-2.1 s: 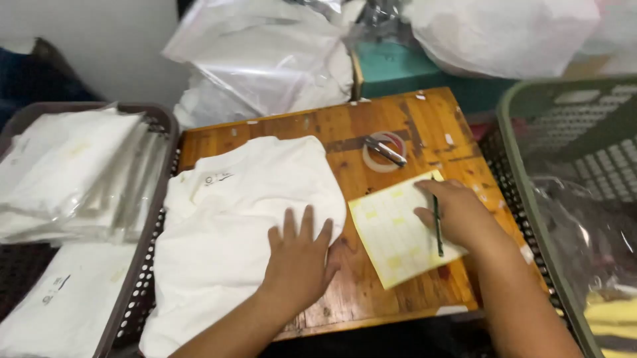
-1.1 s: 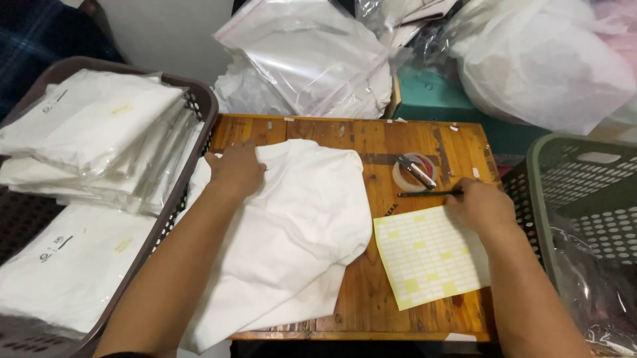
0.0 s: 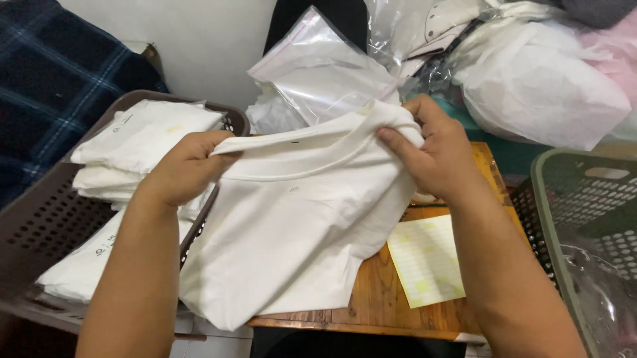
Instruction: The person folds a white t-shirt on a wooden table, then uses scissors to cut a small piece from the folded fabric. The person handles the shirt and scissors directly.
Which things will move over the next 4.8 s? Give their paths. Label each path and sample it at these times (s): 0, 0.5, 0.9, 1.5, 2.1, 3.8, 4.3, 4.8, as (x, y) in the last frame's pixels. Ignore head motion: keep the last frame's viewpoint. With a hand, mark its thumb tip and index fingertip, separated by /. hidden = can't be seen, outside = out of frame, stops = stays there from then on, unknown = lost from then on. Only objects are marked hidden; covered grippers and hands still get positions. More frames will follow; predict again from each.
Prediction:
white t-shirt: (299, 214) (295, 223) (302, 240) (294, 245) (303, 240) stops
left hand: (239, 154)/(242, 159) (245, 184)/(260, 171) (264, 237)/(267, 238) (277, 277)/(278, 264) (269, 238)/(272, 223) unknown
right hand: (381, 132)/(396, 123) (373, 157)/(372, 151) (371, 209)/(363, 192) (363, 212)/(365, 235) (373, 203)/(364, 201) (377, 320)/(372, 301) unknown

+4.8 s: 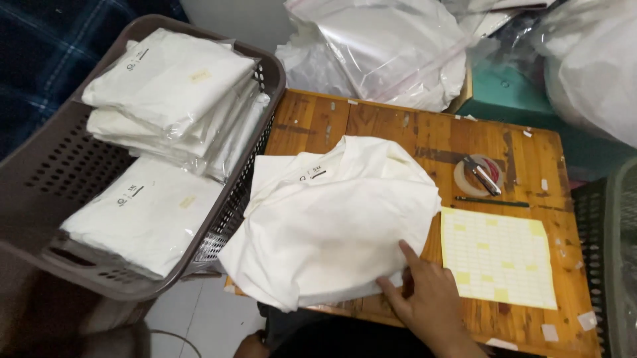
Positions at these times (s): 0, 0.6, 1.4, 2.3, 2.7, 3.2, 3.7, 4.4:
white t-shirt: (333, 224) (341, 205) (335, 193) (350, 195) (346, 188) (365, 217) (357, 202) (352, 187)
yellow label sheet: (497, 259) (497, 259) (497, 259) (501, 248) (509, 238) (541, 237) stops
right hand: (382, 282)/(400, 243) (446, 215)/(450, 197) (415, 204)/(423, 184) (457, 263)/(477, 238) (446, 257)/(474, 222) (384, 268)/(394, 228) (384, 300)/(371, 248) (407, 240)/(401, 199)

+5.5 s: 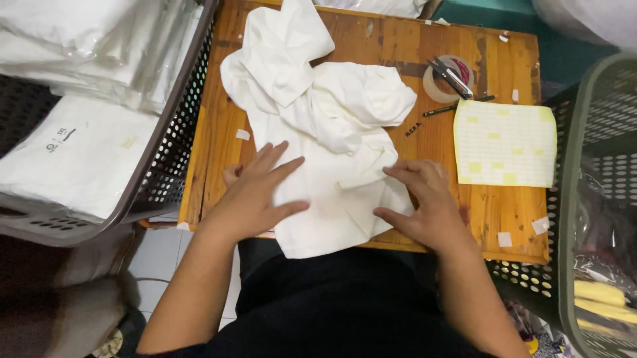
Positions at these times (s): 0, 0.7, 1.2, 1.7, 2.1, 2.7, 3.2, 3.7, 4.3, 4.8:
white t-shirt: (314, 129) (317, 101) (314, 105) (310, 110) (303, 110) (297, 119) (310, 113) (315, 116) (321, 118) (319, 122)
left hand: (305, 210)/(305, 163) (336, 161)/(329, 156) (226, 111)/(230, 109) (277, 182)/(255, 149) (219, 151)/(226, 141) (202, 172)/(200, 161) (322, 221)/(322, 209) (333, 219)/(332, 210) (354, 191)/(344, 192) (294, 139)/(315, 135)
right hand: (378, 208)/(382, 172) (379, 194)/(389, 148) (383, 191)/(380, 174) (323, 226)/(322, 201) (333, 203)/(334, 202) (391, 173)/(386, 170) (415, 155)/(409, 156) (418, 167)/(434, 145) (416, 181)/(426, 157) (405, 177)/(409, 167)

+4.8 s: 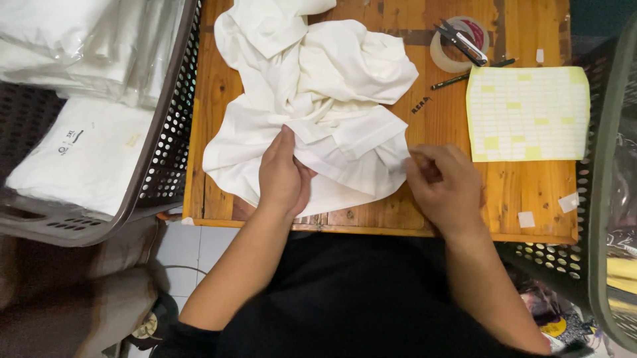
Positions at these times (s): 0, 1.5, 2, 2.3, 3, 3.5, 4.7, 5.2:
white t-shirt: (309, 107) (304, 113) (299, 108) (302, 109) (302, 115) (299, 118) (310, 115) (311, 117)
left hand: (284, 128)/(307, 121) (325, 208)/(327, 201) (344, 196)/(342, 187) (332, 182)/(336, 178) (291, 189)/(303, 171) (287, 186)/(292, 175) (239, 199)/(229, 183) (248, 206)/(208, 157)
right hand: (406, 160)/(409, 150) (389, 186)/(353, 189) (372, 175)/(371, 173) (377, 152)/(376, 149) (380, 145)/(380, 139) (307, 194)/(297, 176) (340, 234)/(326, 204) (344, 230)/(336, 200)

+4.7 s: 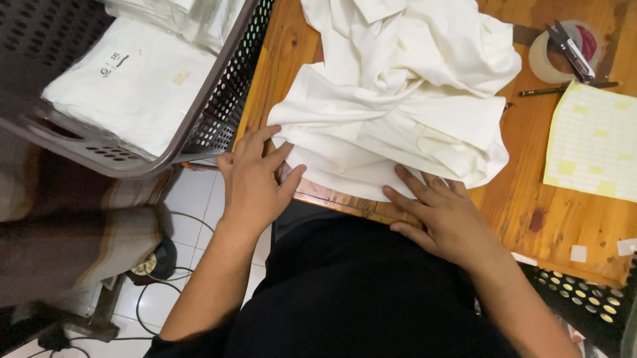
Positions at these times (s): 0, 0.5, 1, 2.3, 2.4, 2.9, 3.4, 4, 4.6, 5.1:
white t-shirt: (398, 94) (399, 97) (402, 92) (409, 86) (409, 81) (410, 82) (412, 78) (410, 79) (409, 77) (423, 68)
left hand: (300, 168)/(292, 149) (308, 177)/(280, 116) (291, 137)/(289, 126) (327, 156)/(307, 129) (320, 160)/(298, 139) (363, 151)/(322, 84) (336, 127)/(323, 84) (328, 133)/(315, 82) (330, 138)/(327, 91) (374, 93)/(379, 104)
right hand: (393, 226)/(386, 193) (397, 223)/(395, 191) (423, 200)/(426, 176) (351, 153)/(349, 147) (373, 139)/(365, 134) (368, 139)/(358, 140) (378, 134)/(372, 131) (395, 124)/(381, 126) (409, 122)/(396, 135) (434, 115)/(419, 134)

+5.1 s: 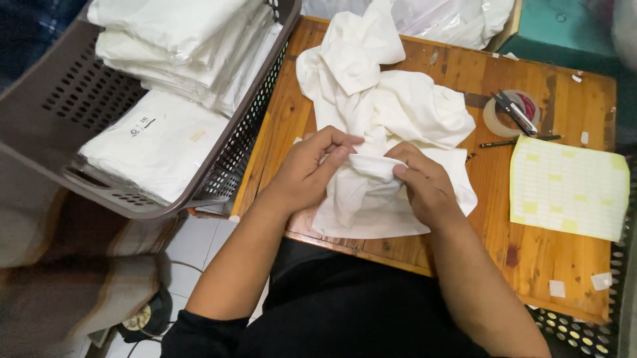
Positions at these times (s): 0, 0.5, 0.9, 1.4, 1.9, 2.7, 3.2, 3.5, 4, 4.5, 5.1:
white t-shirt: (383, 129) (390, 126) (392, 126) (388, 122) (409, 106) (411, 105) (405, 99) (395, 107) (416, 103) (410, 105) (404, 86)
small black and silver scissors: (515, 113) (515, 113) (515, 113) (515, 113) (515, 113) (515, 113) (515, 113) (515, 113) (515, 113) (508, 105) (447, 153)
left hand: (345, 147)/(351, 155) (353, 146)/(362, 142) (356, 150)/(368, 153) (371, 156)/(365, 153) (417, 124)/(416, 116) (397, 109)/(399, 75) (384, 160)/(396, 144) (378, 170)/(394, 151) (418, 131)/(412, 139) (412, 130)/(422, 117) (408, 135)/(416, 122)
right hand: (397, 164)/(388, 178) (399, 165)/(400, 172) (386, 177)/(395, 173) (391, 168)/(396, 148) (434, 138)/(442, 133) (447, 130)/(454, 129) (458, 148)/(463, 160) (441, 178)/(445, 176) (477, 142)/(483, 117) (508, 112)/(521, 93) (420, 147)/(419, 111)

